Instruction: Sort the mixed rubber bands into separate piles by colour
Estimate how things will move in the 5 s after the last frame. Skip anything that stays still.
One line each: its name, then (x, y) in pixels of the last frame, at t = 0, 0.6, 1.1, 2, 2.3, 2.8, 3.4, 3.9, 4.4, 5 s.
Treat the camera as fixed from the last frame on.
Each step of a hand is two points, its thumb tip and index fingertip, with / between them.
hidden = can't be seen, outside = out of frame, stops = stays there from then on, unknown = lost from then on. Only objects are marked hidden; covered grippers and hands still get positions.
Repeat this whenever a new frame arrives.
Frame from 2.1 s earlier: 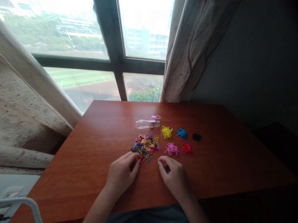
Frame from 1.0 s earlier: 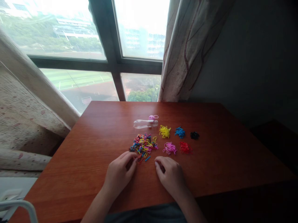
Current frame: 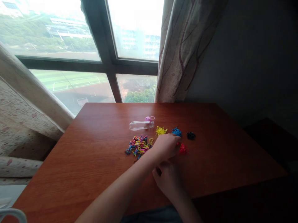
blue rubber band: (144, 161) (144, 161) (143, 162) (179, 131) hidden hidden hidden hidden hidden hidden
red rubber band: (137, 163) (137, 163) (137, 163) (137, 163) (137, 163) (137, 163) (137, 163) (137, 163) (136, 163) (181, 144)
left hand: (177, 146)/(178, 146) (145, 152)/(148, 152) (132, 162)/(135, 162) (133, 163)/(135, 163) (133, 163)/(135, 163) (133, 163)/(135, 162) (132, 164)/(135, 162) (135, 167)/(133, 170) (134, 165)/(136, 166) (180, 146)/(180, 147)
right hand: (157, 168)/(154, 168) (155, 165)/(151, 167) (149, 162)/(146, 162) (181, 132)/(180, 132) (181, 130)/(180, 131) (163, 157)/(159, 157) (156, 166)/(152, 168) (156, 165)/(151, 167) (156, 165)/(151, 166) (159, 168)/(155, 170)

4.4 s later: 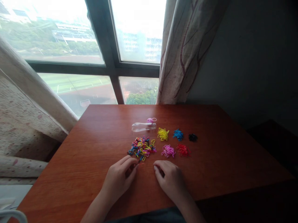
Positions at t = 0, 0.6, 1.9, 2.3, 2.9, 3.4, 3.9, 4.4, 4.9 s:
red rubber band: (139, 164) (184, 146) hidden hidden hidden hidden hidden hidden hidden
black rubber band: hidden (138, 163) (144, 167) (147, 169) (198, 137) hidden hidden hidden hidden
left hand: (136, 165)/(138, 167) (183, 148)/(182, 148) (140, 169)/(143, 170) (141, 169)/(145, 169) (140, 168)/(143, 168) (140, 168)/(143, 170) (139, 166)/(141, 166) (142, 161)/(142, 163) (143, 160)/(145, 159)
right hand: (158, 167)/(153, 167) (161, 170)/(157, 172) (155, 168)/(150, 169) (152, 169)/(150, 172) (201, 138)/(201, 139) (194, 144)/(193, 144) (161, 165)/(158, 166) stops

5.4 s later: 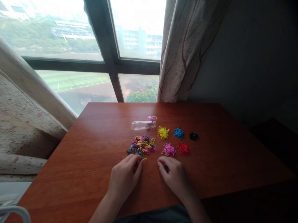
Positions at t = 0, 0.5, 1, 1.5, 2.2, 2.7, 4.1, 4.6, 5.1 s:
yellow rubber band: (144, 159) (166, 129) hidden hidden hidden hidden hidden hidden hidden
yellow rubber band: hidden hidden hidden hidden (155, 136) (162, 129) hidden hidden hidden
left hand: (141, 162)/(141, 163) (164, 130)/(163, 131) (155, 135)/(154, 136) (151, 141)/(151, 143) (153, 136)/(153, 138) (162, 131)/(163, 130) (135, 158)/(138, 159) stops
right hand: (161, 163)/(158, 164) (161, 163)/(157, 163) (162, 163)/(157, 165) (161, 163)/(157, 164) (161, 163)/(157, 165) (162, 163)/(157, 164) (155, 153)/(152, 154) (155, 156)/(151, 157) (153, 156)/(150, 160)

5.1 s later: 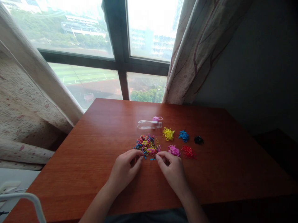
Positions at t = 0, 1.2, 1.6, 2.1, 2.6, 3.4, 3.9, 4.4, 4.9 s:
black rubber band: (155, 157) (201, 139) (201, 140) hidden hidden hidden hidden hidden hidden
left hand: (142, 158)/(145, 157) (143, 159)/(146, 158) (143, 160)/(146, 159) (143, 160)/(146, 160) (143, 160)/(146, 160) (143, 160)/(145, 159) (143, 160)/(146, 159) (143, 161)/(145, 160) (148, 155)/(150, 155)
right hand: (158, 156)/(155, 159) (204, 139)/(204, 138) (205, 141)/(203, 140) (175, 155)/(171, 155) (162, 160)/(157, 159) (153, 161)/(151, 165) (153, 161)/(151, 165) (154, 162)/(152, 164) (155, 164)/(153, 167)

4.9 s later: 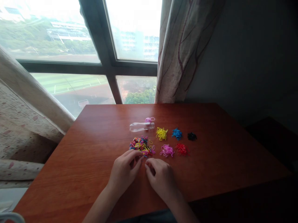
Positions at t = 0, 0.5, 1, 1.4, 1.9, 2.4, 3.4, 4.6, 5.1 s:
blue rubber band: (146, 157) (179, 130) hidden hidden hidden hidden hidden hidden hidden
pink rubber band: (153, 149) (153, 149) (153, 149) (153, 149) (153, 149) (153, 150) (171, 152) hidden hidden
left hand: (141, 157)/(144, 158) (178, 132)/(178, 130) (159, 133)/(161, 134) (138, 151)/(140, 151) (133, 159)/(136, 158) (134, 159)/(137, 158) (134, 160)/(136, 159) (132, 158)/(135, 151) (133, 159)/(135, 157)
right hand: (150, 166)/(147, 169) (151, 168)/(148, 169) (149, 166)/(146, 169) (149, 166)/(146, 169) (156, 158)/(155, 153) (157, 156)/(155, 156) (173, 153)/(172, 152) (154, 165)/(150, 167) (154, 165)/(150, 168)

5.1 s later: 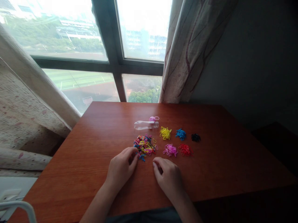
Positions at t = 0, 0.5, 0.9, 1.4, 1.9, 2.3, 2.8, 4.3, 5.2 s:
pink rubber band: (138, 152) (140, 154) (171, 146) hidden hidden hidden hidden hidden hidden
blue rubber band: (142, 159) (142, 159) (142, 159) (142, 159) (142, 159) (144, 158) (143, 157) (181, 137) hidden
left hand: (137, 156)/(138, 154) (137, 154)/(137, 155) (169, 145)/(170, 147) (157, 144)/(159, 145) (139, 162)/(140, 161) (141, 160)/(141, 161) (139, 159)/(139, 160) (140, 162)/(143, 161) (140, 162)/(143, 161)
right hand: (157, 164)/(153, 166) (157, 163)/(153, 165) (158, 165)/(156, 168) (157, 163)/(154, 166) (156, 164)/(153, 166) (157, 164)/(153, 165) (157, 163)/(153, 165) (183, 140)/(181, 141) (165, 159)/(163, 162)

